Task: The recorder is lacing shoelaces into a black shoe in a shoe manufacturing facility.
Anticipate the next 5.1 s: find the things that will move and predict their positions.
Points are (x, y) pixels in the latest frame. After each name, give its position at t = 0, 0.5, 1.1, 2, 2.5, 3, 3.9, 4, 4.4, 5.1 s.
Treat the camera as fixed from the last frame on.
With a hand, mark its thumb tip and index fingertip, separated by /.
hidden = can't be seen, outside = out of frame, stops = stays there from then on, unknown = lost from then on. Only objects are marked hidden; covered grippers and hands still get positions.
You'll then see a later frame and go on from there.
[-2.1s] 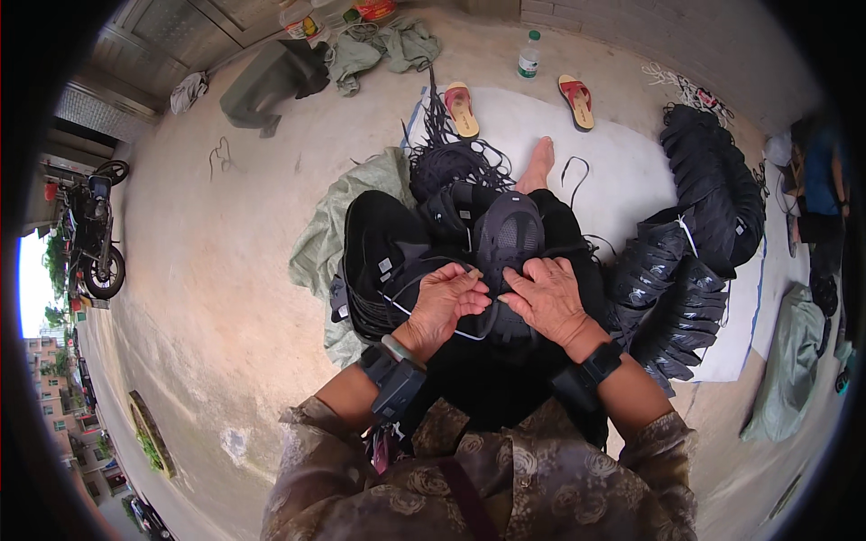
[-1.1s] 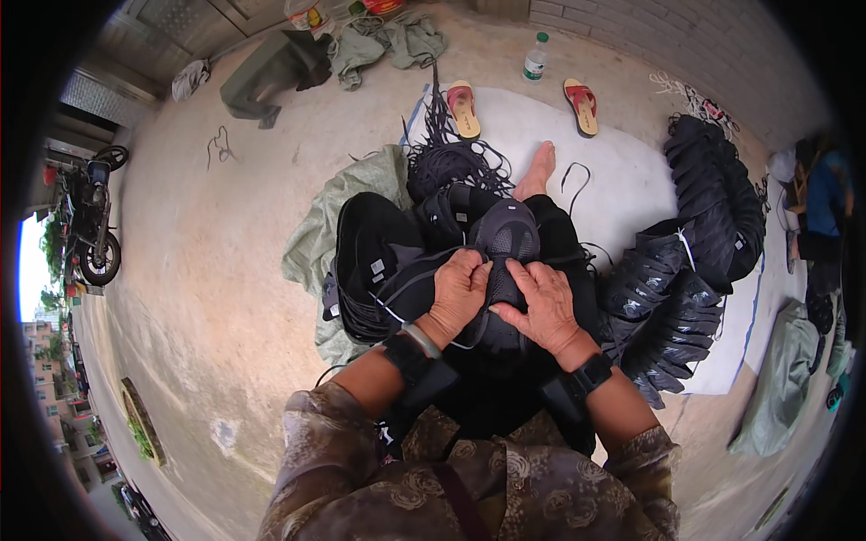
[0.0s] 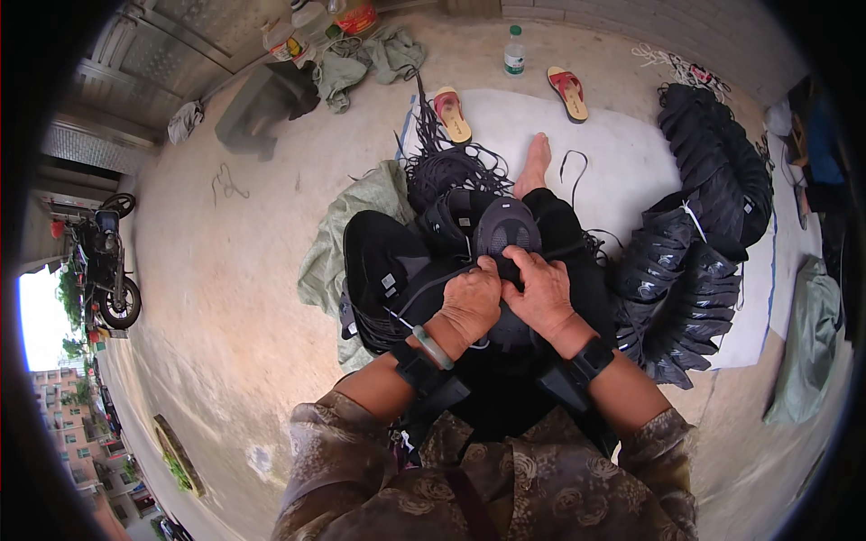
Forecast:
black shoe: (506, 268) (505, 273) (509, 268) (507, 274) (513, 289) (514, 286) (514, 285) (513, 286) (514, 283) (512, 278)
black shoelace: (476, 268) (477, 273) (492, 269) (490, 270) (544, 300) (556, 290) (542, 325) (544, 328) (537, 283) (545, 264)
left hand: (489, 291)/(480, 261) (480, 297)/(480, 262) (480, 287)/(494, 270) (486, 287)/(500, 276) (490, 291)/(489, 261) (496, 289)/(485, 259) (484, 275)/(485, 264) (486, 281)/(487, 267) (510, 264)/(477, 228) (523, 291)/(488, 218)
right hand: (503, 285)/(508, 253) (503, 287)/(506, 258) (502, 284)/(500, 258) (507, 277)/(508, 275) (593, 357)/(608, 363) (649, 402)/(654, 403) (618, 407)/(616, 404) (627, 420)/(626, 420) (563, 327)/(577, 292) (542, 307)/(543, 260)

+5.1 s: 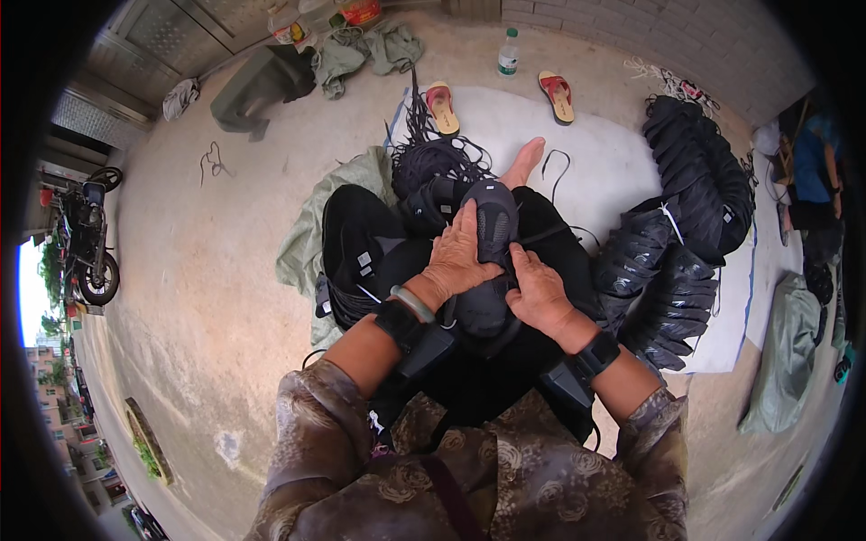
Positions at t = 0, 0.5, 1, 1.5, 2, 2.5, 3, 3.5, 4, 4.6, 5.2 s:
black shoelace: (521, 246) (516, 250) (516, 252) (508, 258) (461, 264) (462, 260) (466, 258) (464, 259) (462, 260) (492, 260) (495, 265)
left hand: (499, 273)/(468, 200) (489, 270)/(470, 201) (500, 259)/(502, 250) (481, 274)/(481, 267) (201, 391)/(203, 395) (146, 358)/(153, 353) (111, 344)/(119, 318) (134, 363)/(141, 365) (137, 390)/(143, 393) (113, 378)/(124, 378) (316, 219)/(317, 220)
right hand: (516, 289)/(519, 243) (513, 284)/(509, 259) (523, 259)/(510, 250) (505, 282)/(518, 256) (522, 263)/(529, 257) (528, 233)/(523, 228) (537, 216)/(532, 217) (520, 226)/(515, 237) (524, 224)/(518, 238) (643, 260)/(628, 251) (834, 336)/(836, 318)

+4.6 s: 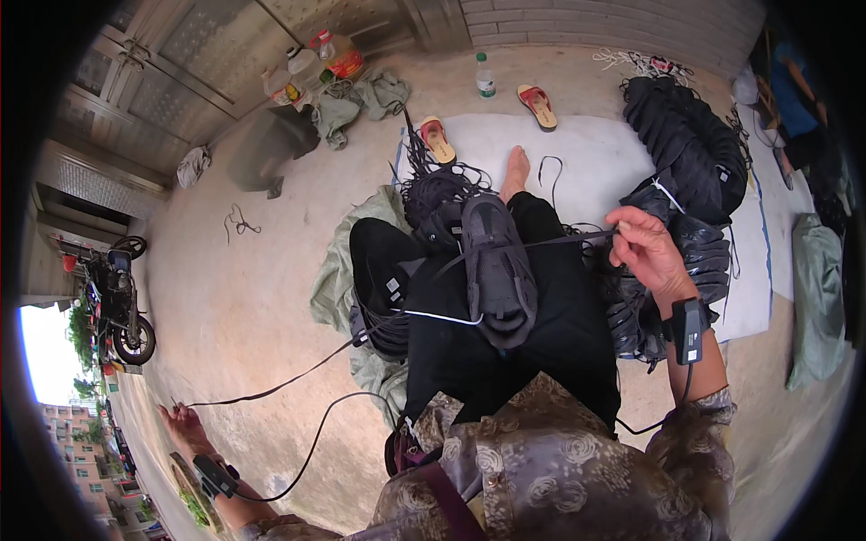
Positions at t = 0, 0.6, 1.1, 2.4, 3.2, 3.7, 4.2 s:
black shoelace: (487, 250) (487, 251) (500, 251) (496, 261) (498, 261) (493, 263) (514, 248)
left hand: (159, 407)/(171, 407) (338, 242)/(339, 242) (447, 249)/(448, 237) (491, 268)/(488, 250) (487, 267)/(491, 253) (480, 266)/(486, 254) (532, 290)/(518, 224)

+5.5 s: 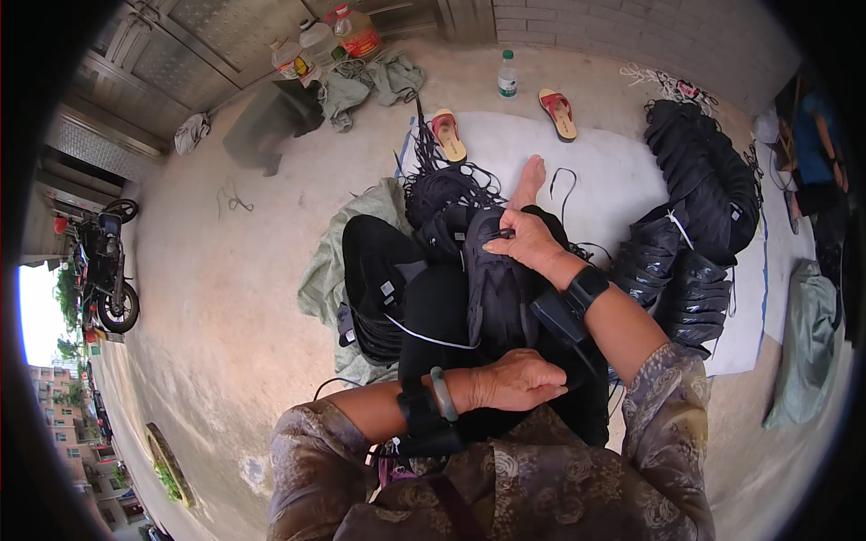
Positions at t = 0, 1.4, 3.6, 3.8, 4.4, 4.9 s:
black shoelace: (511, 277) (512, 294) (507, 281) (476, 270) (500, 281) (503, 275)
left hand: (564, 391)/(541, 387) (568, 425)/(571, 410) (150, 300)/(157, 297) (123, 288)/(130, 291) (477, 309)/(471, 328) (451, 261)/(461, 282)
right hand: (488, 249)/(505, 233) (560, 325)/(558, 320) unknown

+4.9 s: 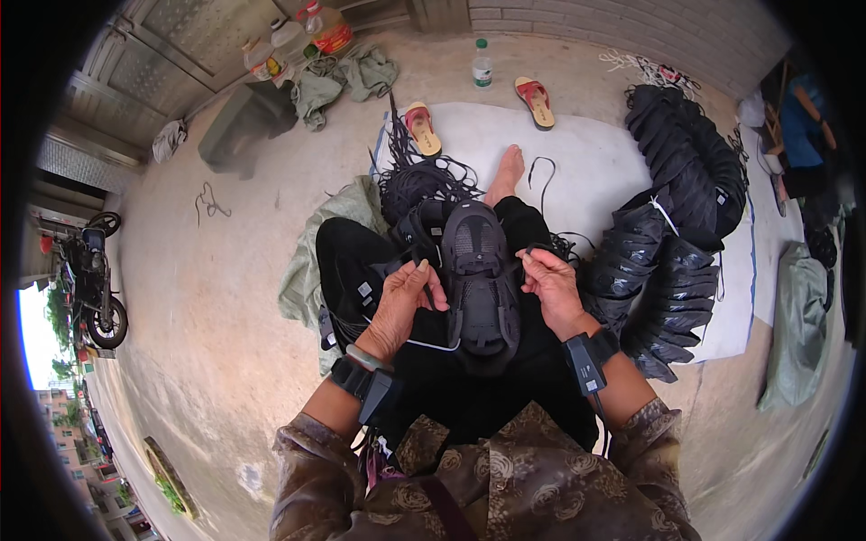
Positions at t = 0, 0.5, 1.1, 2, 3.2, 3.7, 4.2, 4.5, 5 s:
black shoelace: (480, 273) (487, 267) (485, 268) (480, 270) (462, 295) (470, 270) (472, 271) (471, 268) (462, 278)
left hand: (425, 263)/(437, 283) (483, 282)/(488, 275) (481, 284)/(488, 275) (437, 259)/(460, 265) (465, 306)/(466, 308) (453, 272)/(453, 281) (451, 273)/(450, 281) (458, 273)/(449, 278) (464, 299)/(449, 272)
right hand: (525, 260)/(520, 257) (520, 269)/(523, 273) (507, 266)/(508, 264) (497, 289)/(498, 286) (469, 327)/(483, 326) (508, 287)/(515, 289) unknown

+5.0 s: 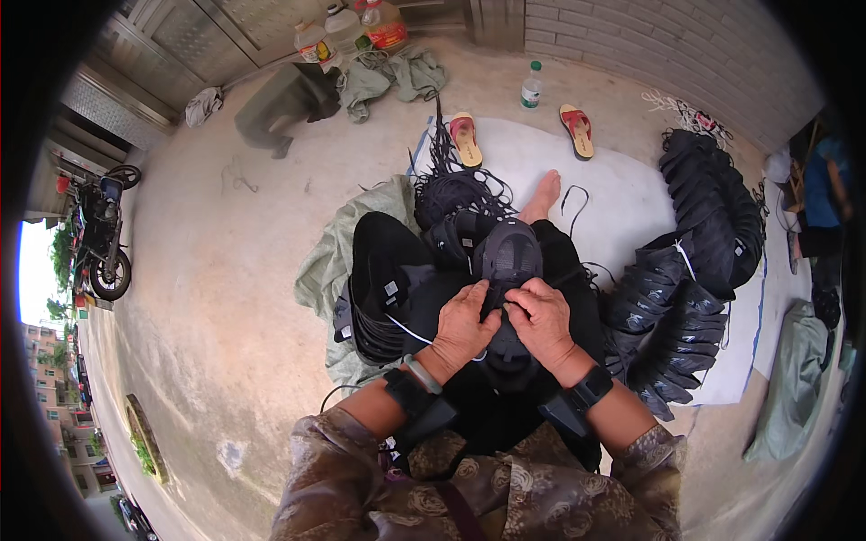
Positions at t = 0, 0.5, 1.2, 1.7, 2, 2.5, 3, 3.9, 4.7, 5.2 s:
black shoelace: (498, 292) (493, 293) (538, 308) (510, 285) (513, 290) (516, 303) (530, 315) (524, 295) (501, 295) (466, 307)
left hand: (496, 313)/(485, 284) (483, 305)/(488, 284) (500, 306)/(499, 281) (468, 257)/(456, 227) (463, 260)/(462, 236) (492, 294)/(483, 298) (494, 310)/(496, 290) (519, 309)/(520, 295) (440, 311)/(440, 300) (262, 364)/(259, 360)
right hand: (512, 307)/(511, 298) (497, 303)/(502, 296) (685, 428)/(691, 428) (564, 340)/(567, 316) (544, 332)/(547, 328) (551, 335)/(559, 338) (645, 395)/(646, 391) (535, 327)/(540, 294) (526, 334)/(552, 296) (528, 331)/(561, 289)

